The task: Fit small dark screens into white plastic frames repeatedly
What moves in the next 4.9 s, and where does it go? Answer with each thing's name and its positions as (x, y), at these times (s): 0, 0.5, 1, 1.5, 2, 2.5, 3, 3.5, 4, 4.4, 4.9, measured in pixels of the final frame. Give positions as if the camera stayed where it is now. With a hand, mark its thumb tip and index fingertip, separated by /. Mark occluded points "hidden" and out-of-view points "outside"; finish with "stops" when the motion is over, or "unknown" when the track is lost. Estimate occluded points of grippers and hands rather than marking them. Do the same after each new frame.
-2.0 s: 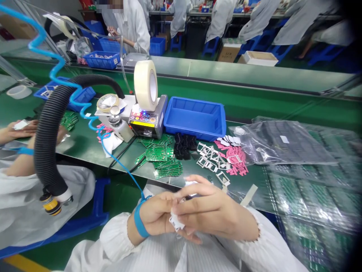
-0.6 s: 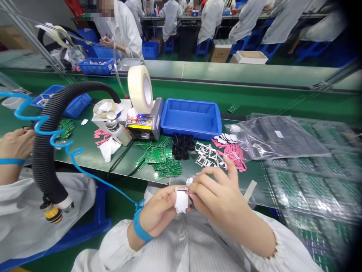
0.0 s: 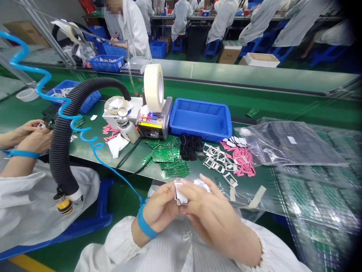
white plastic frame with fitted screen: (180, 193) (183, 195) (184, 194) (181, 193) (182, 192) (181, 196) (175, 202) (166, 193) (101, 194) (86, 205) (137, 183)
pink connector strip: (198, 193) (195, 193) (191, 197) (187, 201) (191, 188) (186, 190) (181, 193) hidden hidden hidden hidden
left hand: (178, 186)/(188, 187) (180, 190)/(191, 183) (183, 188)/(193, 185) (179, 187)/(187, 180) (180, 187)/(190, 181) (180, 189)/(190, 196) (170, 188)/(184, 199) (163, 197)/(173, 184) (101, 195)/(101, 188) (79, 205)/(78, 195) (134, 183)/(134, 177)
right hand: (191, 207)/(184, 208) (203, 188)/(199, 193) (193, 181)/(189, 183) (196, 195)/(191, 203) (196, 182)/(193, 186) (185, 181)/(182, 186) (180, 206)/(166, 190) (165, 190)/(161, 184) (158, 140)/(157, 141) (159, 132)/(158, 133) (141, 187)/(147, 191)

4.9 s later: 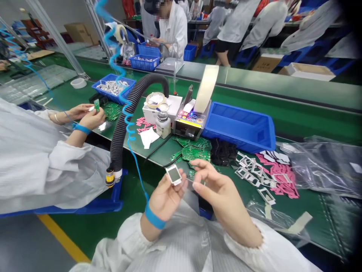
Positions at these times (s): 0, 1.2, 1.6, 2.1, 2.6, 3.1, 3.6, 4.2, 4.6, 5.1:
white plastic frame with fitted screen: (174, 175) (190, 165) (220, 199) (226, 187) (205, 182) (200, 181) (199, 181) (213, 193) (213, 196) hidden
pink connector strip: hidden hidden hidden (232, 195) (208, 193) (201, 190) (197, 186) hidden hidden hidden
green circuit board: hidden hidden hidden hidden hidden (233, 161) hidden (279, 194) (297, 200) (327, 200)
left hand: (170, 175)/(172, 169) (190, 171)/(193, 166) (218, 196)/(222, 192) (225, 188)/(226, 179) (201, 180)/(208, 175) (195, 176)/(205, 174) (195, 172)/(202, 177) (211, 184)/(225, 199) (213, 186)/(225, 201) (221, 197)/(233, 199)
right hand: (190, 179)/(195, 184) (187, 199)/(186, 171) (224, 196)/(217, 195) (257, 181)/(255, 173) (214, 172)/(210, 168) (208, 166)/(206, 168) (228, 169)/(224, 169) (247, 194)/(243, 195) (245, 194)/(243, 196) (244, 190)/(234, 189)

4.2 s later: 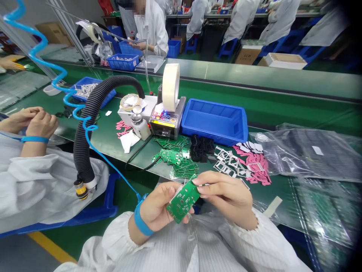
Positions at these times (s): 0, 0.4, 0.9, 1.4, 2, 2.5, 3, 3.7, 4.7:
green circuit board: (183, 201) (198, 205) (216, 204) hidden (252, 106) (313, 105) stops
white plastic frame: hidden hidden hidden hidden hidden (222, 153) (221, 165) (169, 191) (97, 198)
left hand: (173, 185)/(189, 197) (176, 187)/(189, 199) (184, 196)/(200, 196) (200, 176)/(200, 162) (170, 172)/(171, 173) (189, 182)/(191, 182) (195, 186)/(198, 182) (169, 184)/(171, 188) (99, 189)/(101, 186)
right hand: (204, 191)/(197, 194) (204, 191)/(199, 194) (205, 187)/(197, 187) (218, 161)/(217, 156) (250, 112)/(254, 110) (222, 158)/(225, 158) (224, 169)/(218, 173) (214, 162)/(213, 160) (93, 201)/(96, 198)

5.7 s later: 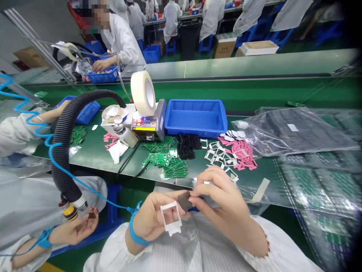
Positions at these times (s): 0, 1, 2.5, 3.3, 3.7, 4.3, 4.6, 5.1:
white plastic frame: (171, 218) (170, 197) (172, 224) (156, 192) (162, 201) (173, 196) (176, 199) (173, 189)
small dark screen: (185, 200) (179, 185) (179, 199) (168, 182) (177, 191) (173, 195) (176, 199) (172, 188)
left hand: (165, 217)/(184, 213) (165, 192)/(178, 191) (168, 235)/(184, 215) (147, 186)/(164, 187) (153, 191)/(172, 191) (165, 194)/(181, 189) (167, 198)/(183, 194) (169, 186)/(178, 180)
right hand: (193, 191)/(193, 196) (203, 180)/(201, 181) (187, 187)/(188, 196) (198, 177)/(201, 187) (184, 197)/(179, 181) (181, 195)/(180, 188) (182, 199)/(181, 191) (173, 222)/(172, 180)

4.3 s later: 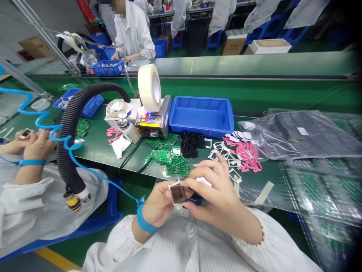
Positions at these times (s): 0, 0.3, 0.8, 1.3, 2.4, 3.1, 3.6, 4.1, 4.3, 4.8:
white plastic frame: (178, 194) (180, 197) (177, 187) (186, 191) (172, 201) (162, 184) (176, 197) (167, 200) (173, 201) (178, 210)
small dark screen: (178, 193) (181, 197) (176, 186) (186, 190) (172, 200) (162, 184) (176, 198) (167, 199) (173, 200) hidden
white backing sheet: hidden hidden hidden (237, 137) (185, 190) (172, 176) (189, 175) (208, 175) (197, 191) (178, 210)
left hand: (170, 191)/(185, 187) (171, 196)/(187, 192) (173, 184)/(182, 178) (178, 185)/(188, 182) (166, 194)/(180, 197) (154, 178)/(169, 179) (171, 192)/(194, 193) (157, 189)/(178, 199) (163, 185)/(183, 201) (177, 187)/(188, 207)
right hand: (185, 194)/(185, 187) (186, 198)/(186, 189) (176, 220)/(176, 178) (236, 141)/(233, 137) (182, 189)/(178, 185) (198, 178)/(197, 184) unknown

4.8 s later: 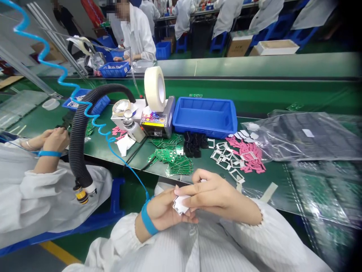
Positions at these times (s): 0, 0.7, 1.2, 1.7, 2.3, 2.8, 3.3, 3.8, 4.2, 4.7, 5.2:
white plastic frame: (180, 205) (181, 196) (181, 191) (178, 187) (176, 190) (170, 190) (171, 184) (127, 179) (104, 196) (101, 195) (141, 178)
small dark screen: hidden hidden hidden hidden hidden hidden hidden (127, 178) (104, 196) (119, 188) (141, 177)
white backing sheet: (181, 205) (181, 196) (181, 191) (178, 187) (175, 191) (170, 190) (170, 184) hidden hidden hidden hidden
pink connector strip: hidden hidden (241, 140) (233, 143) (174, 178) (172, 180) (175, 180) hidden hidden hidden hidden
left hand: (180, 184)/(190, 203) (178, 184)/(191, 196) (176, 180)/(191, 189) (172, 177)/(186, 181) (170, 180)/(182, 185) (164, 180)/(178, 183) (170, 190)/(174, 171) (123, 181)/(124, 172) (97, 199)/(96, 189) (95, 198)/(92, 188) (141, 178)/(140, 174)
right hand: (191, 205)/(183, 206) (241, 146)/(237, 146) (243, 140)/(240, 141) (233, 146)/(229, 147) (183, 176)/(177, 181) (177, 187)/(165, 171) (172, 183)/(169, 174) (156, 147)/(155, 147) (162, 131)/(162, 132) (159, 129)/(158, 132) (156, 177)/(165, 182)

